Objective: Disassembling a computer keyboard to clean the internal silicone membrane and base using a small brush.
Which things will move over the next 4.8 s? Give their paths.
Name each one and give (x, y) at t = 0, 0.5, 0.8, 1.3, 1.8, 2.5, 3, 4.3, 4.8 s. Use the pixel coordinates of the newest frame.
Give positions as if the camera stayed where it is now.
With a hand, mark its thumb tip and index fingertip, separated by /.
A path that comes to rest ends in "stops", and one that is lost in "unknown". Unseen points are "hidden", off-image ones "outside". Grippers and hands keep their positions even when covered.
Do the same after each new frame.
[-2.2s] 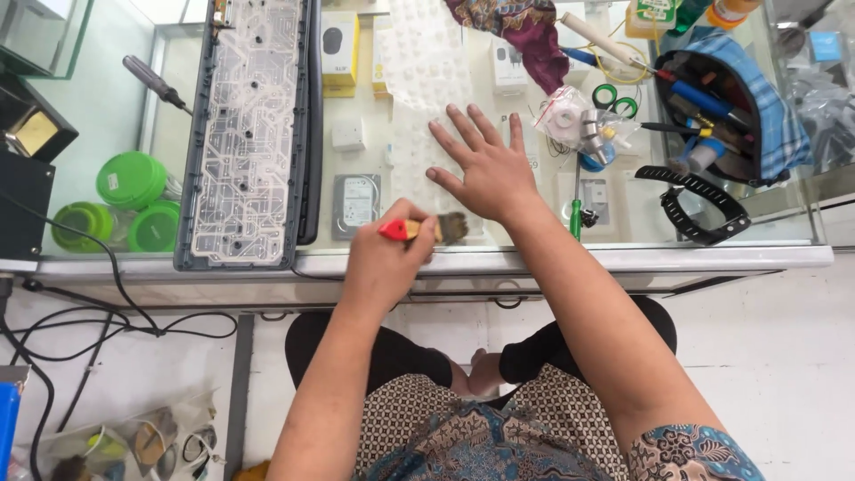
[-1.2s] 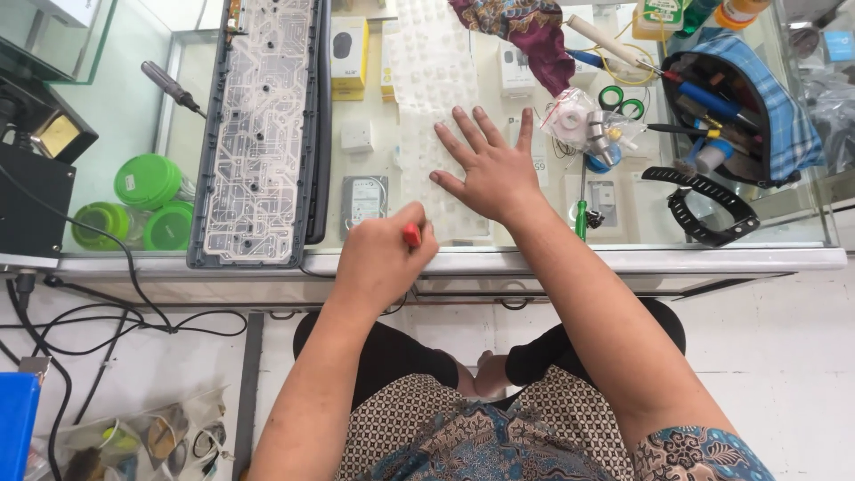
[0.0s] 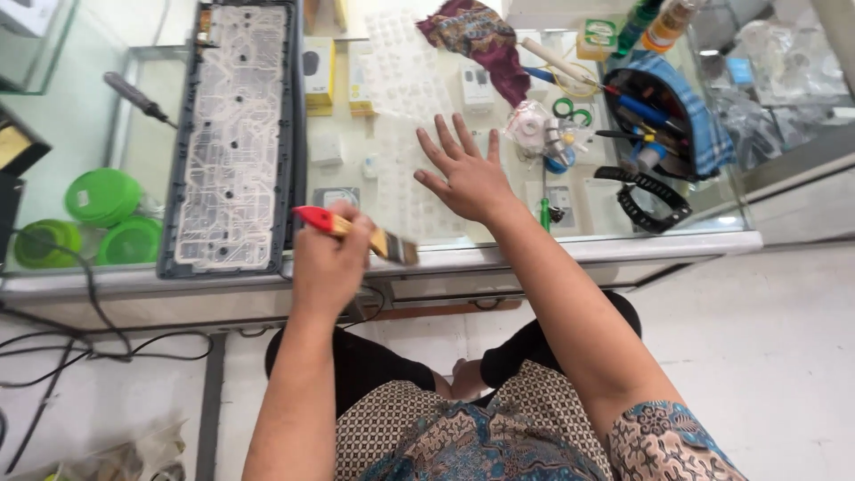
small paintbrush with red-tipped wooden handle: (358, 234) (345, 235) (349, 236) (350, 237) (351, 236) (352, 239) (353, 237) (375, 195) (368, 212)
translucent white silicone keyboard membrane: (412, 127) (412, 127) (412, 127) (412, 127) (412, 127) (412, 127) (412, 127) (415, 147) (415, 158)
black wristwatch: (647, 200) (647, 200) (647, 213) (701, 200) (690, 205) (701, 230) (700, 202) stops
left hand: (370, 224)/(374, 233) (342, 227)/(353, 233) (346, 227)/(356, 233) (349, 227)/(359, 232) (350, 226)/(360, 231) (351, 227)/(361, 233) (352, 226)/(360, 233) (387, 195)/(378, 190) (385, 208)/(377, 203)
right hand: (416, 172)/(418, 131) (697, 237)/(675, 202) (676, 238)/(672, 220) (715, 217)/(722, 204) (691, 224)/(698, 209) (718, 240)/(717, 230) (709, 218)/(714, 202) (459, 267)/(459, 243) (470, 263)/(464, 265)

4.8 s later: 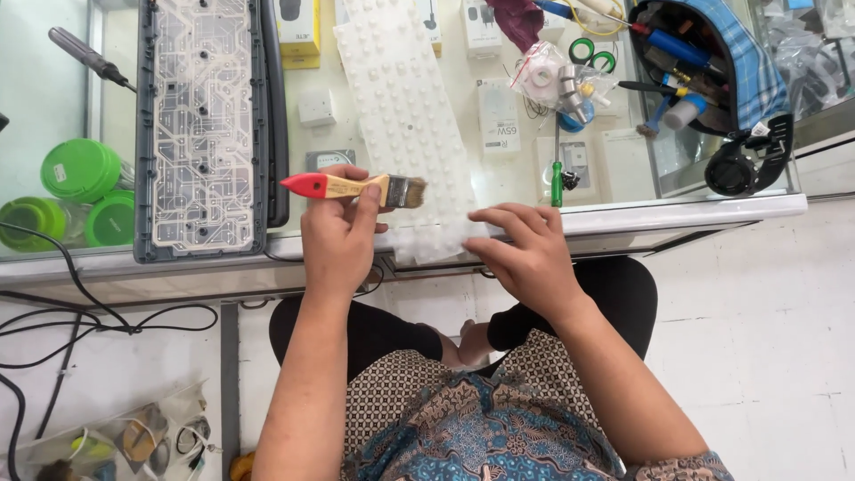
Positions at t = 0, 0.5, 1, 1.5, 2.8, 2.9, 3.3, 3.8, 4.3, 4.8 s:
small paintbrush with red-tipped wooden handle: (355, 188) (385, 150) (337, 143) (449, 183) (418, 204) (386, 210) (410, 165) (475, 180) (467, 166) (403, 178)
translucent white silicone keyboard membrane: (406, 123) (406, 116) (415, 112) (410, 101) stops
left hand: (374, 185)/(365, 178) (391, 131)/(397, 139) (343, 130)/(362, 137) (465, 175)/(453, 185) (432, 204)/(430, 207) (406, 206)/(399, 216) (437, 160)/(423, 177) (486, 169)/(476, 172) (480, 158)/(471, 165) (432, 174)/(430, 182)
right hand: (473, 241)/(467, 243) (462, 195)/(439, 171) (508, 207)/(491, 188) (509, 234)/(481, 215) (511, 241)/(477, 220) (512, 242)/(478, 220) (515, 247)/(488, 224) (521, 255)/(492, 233) stops

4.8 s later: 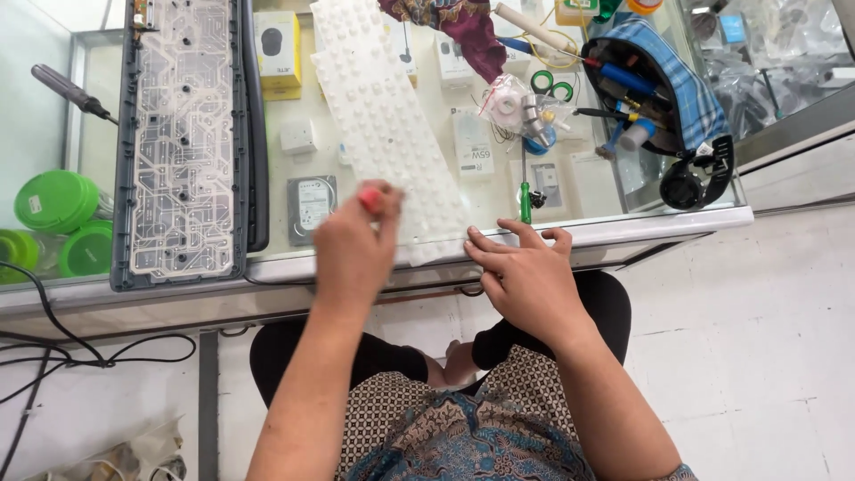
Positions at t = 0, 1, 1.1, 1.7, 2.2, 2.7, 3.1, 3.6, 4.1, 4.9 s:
small paintbrush with red-tipped wooden handle: (377, 200) (347, 230) (382, 232) (405, 207) (363, 157) (411, 137) (383, 125) (388, 184) (332, 178) (376, 173)
left hand: (404, 196)/(403, 204) (366, 224)/(364, 234) (388, 224)/(384, 233) (413, 197)/(407, 204) (385, 156)/(385, 166) (425, 138)/(421, 138) (405, 131)/(403, 128) (405, 189)/(401, 189) (361, 182)/(355, 196) (384, 163)/(380, 165)
right hand: (495, 271)/(464, 252) (440, 284)/(432, 219) (440, 284)/(432, 220) (439, 284)/(432, 221) (442, 279)/(433, 219) (441, 277)/(433, 221) (439, 275)/(432, 221) (440, 274)/(433, 220) (440, 274)/(432, 220) (437, 273)/(424, 224)

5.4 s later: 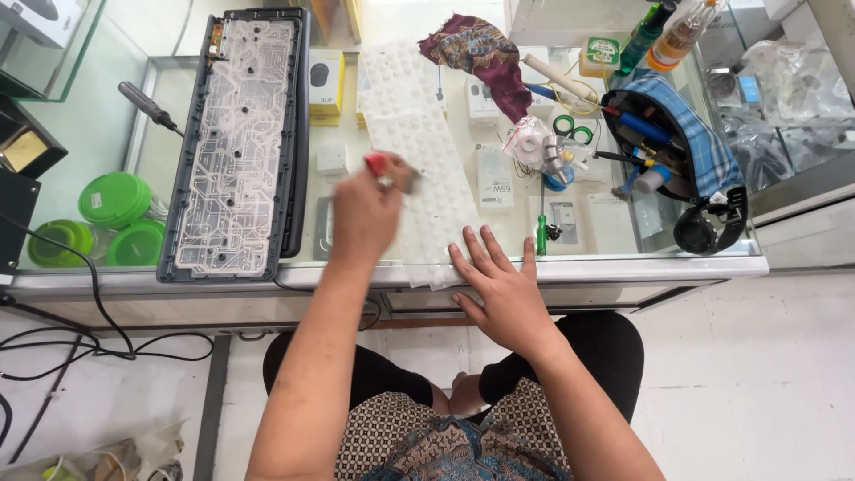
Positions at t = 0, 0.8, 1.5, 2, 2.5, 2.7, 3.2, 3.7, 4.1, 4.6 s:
small paintbrush with red-tipped wooden handle: (391, 171) (349, 178) (405, 204) (395, 167) (415, 190) (359, 162) (375, 179) (408, 230) (312, 268) (377, 234)
translucent white silicone keyboard membrane: (417, 160) (417, 160) (417, 160) (417, 160) (417, 160) (417, 160) (417, 160) (417, 160) (403, 177) (426, 187)
left hand: (405, 169)/(404, 175) (374, 177)/(367, 178) (411, 215)/(400, 218) (407, 181)/(391, 195) (416, 190)/(403, 195) (381, 167)/(371, 173) (399, 183)/(383, 197) (414, 221)/(405, 228) (320, 255)/(329, 254) (390, 229)/(395, 229)
right hand: (453, 295)/(445, 248) (453, 297)/(446, 249) (418, 269)/(440, 192) (419, 271)/(441, 191) (417, 272)/(441, 191) (418, 273)/(441, 191) (418, 274)/(442, 190) (417, 277)/(440, 191) (415, 286)/(441, 220) (448, 317)/(466, 261)

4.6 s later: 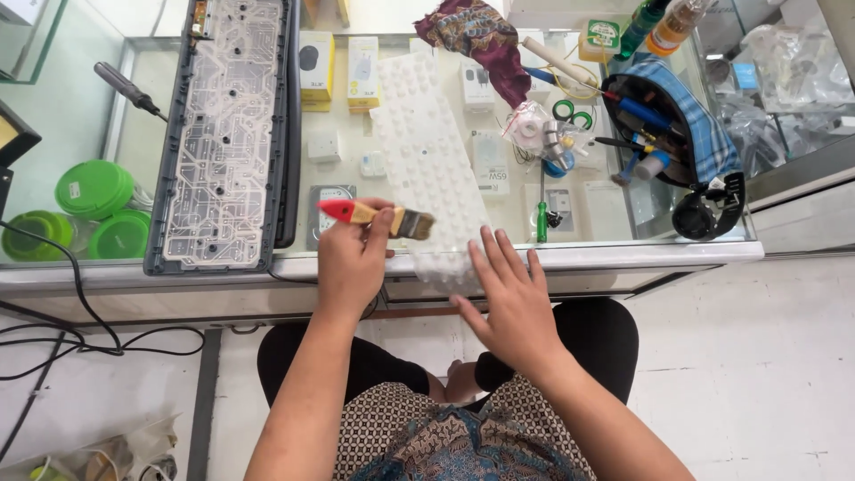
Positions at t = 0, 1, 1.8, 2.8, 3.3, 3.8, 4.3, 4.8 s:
small paintbrush with red-tipped wooden handle: (377, 218) (424, 127) (446, 183) (329, 191) (332, 232) (430, 195) (432, 136) (419, 180)
translucent white silicone keyboard membrane: (427, 168) (439, 166) (439, 166) (438, 166) (435, 177) stops
left hand: (391, 212)/(394, 213) (451, 135)/(439, 139) (457, 174)/(439, 177) (341, 177)/(347, 184) (342, 217)/(352, 219) (434, 186)/(430, 190) (455, 149)/(452, 150) (426, 172)/(427, 177)
right hand: (448, 302)/(467, 245) (440, 296)/(457, 240) (440, 295)/(457, 240) (432, 296)/(438, 244) (445, 275)/(435, 258) (443, 294)/(436, 262) stops

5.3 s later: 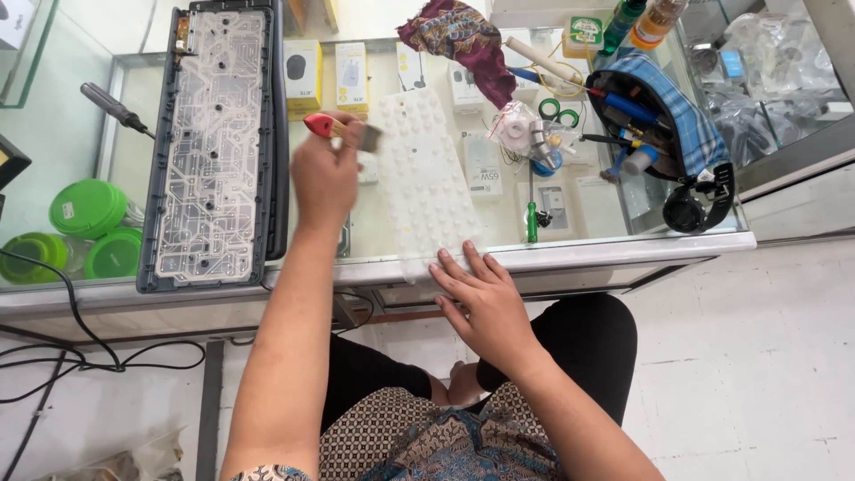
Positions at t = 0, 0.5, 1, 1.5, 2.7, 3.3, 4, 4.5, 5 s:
small paintbrush with red-tipped wooden handle: (342, 131) (449, 165) (397, 107) (392, 174) (397, 276) (424, 180) (417, 162) (375, 183) (334, 192)
translucent white silicone keyboard membrane: (423, 184) (423, 184) (423, 184) (423, 184) (426, 211) stops
left hand: (366, 138)/(369, 139) (456, 154)/(452, 160) (416, 106)/(413, 113) (397, 160)/(398, 163) (408, 288)/(409, 277) (439, 182)/(435, 184) (429, 170)/(420, 177) (390, 179)/(390, 187) (353, 191)/(355, 196)
right hand: (436, 299)/(427, 267) (436, 297)/(427, 267) (438, 297)/(427, 266) (436, 296)/(427, 265) (451, 280)/(447, 267) (451, 293)/(447, 256) stops

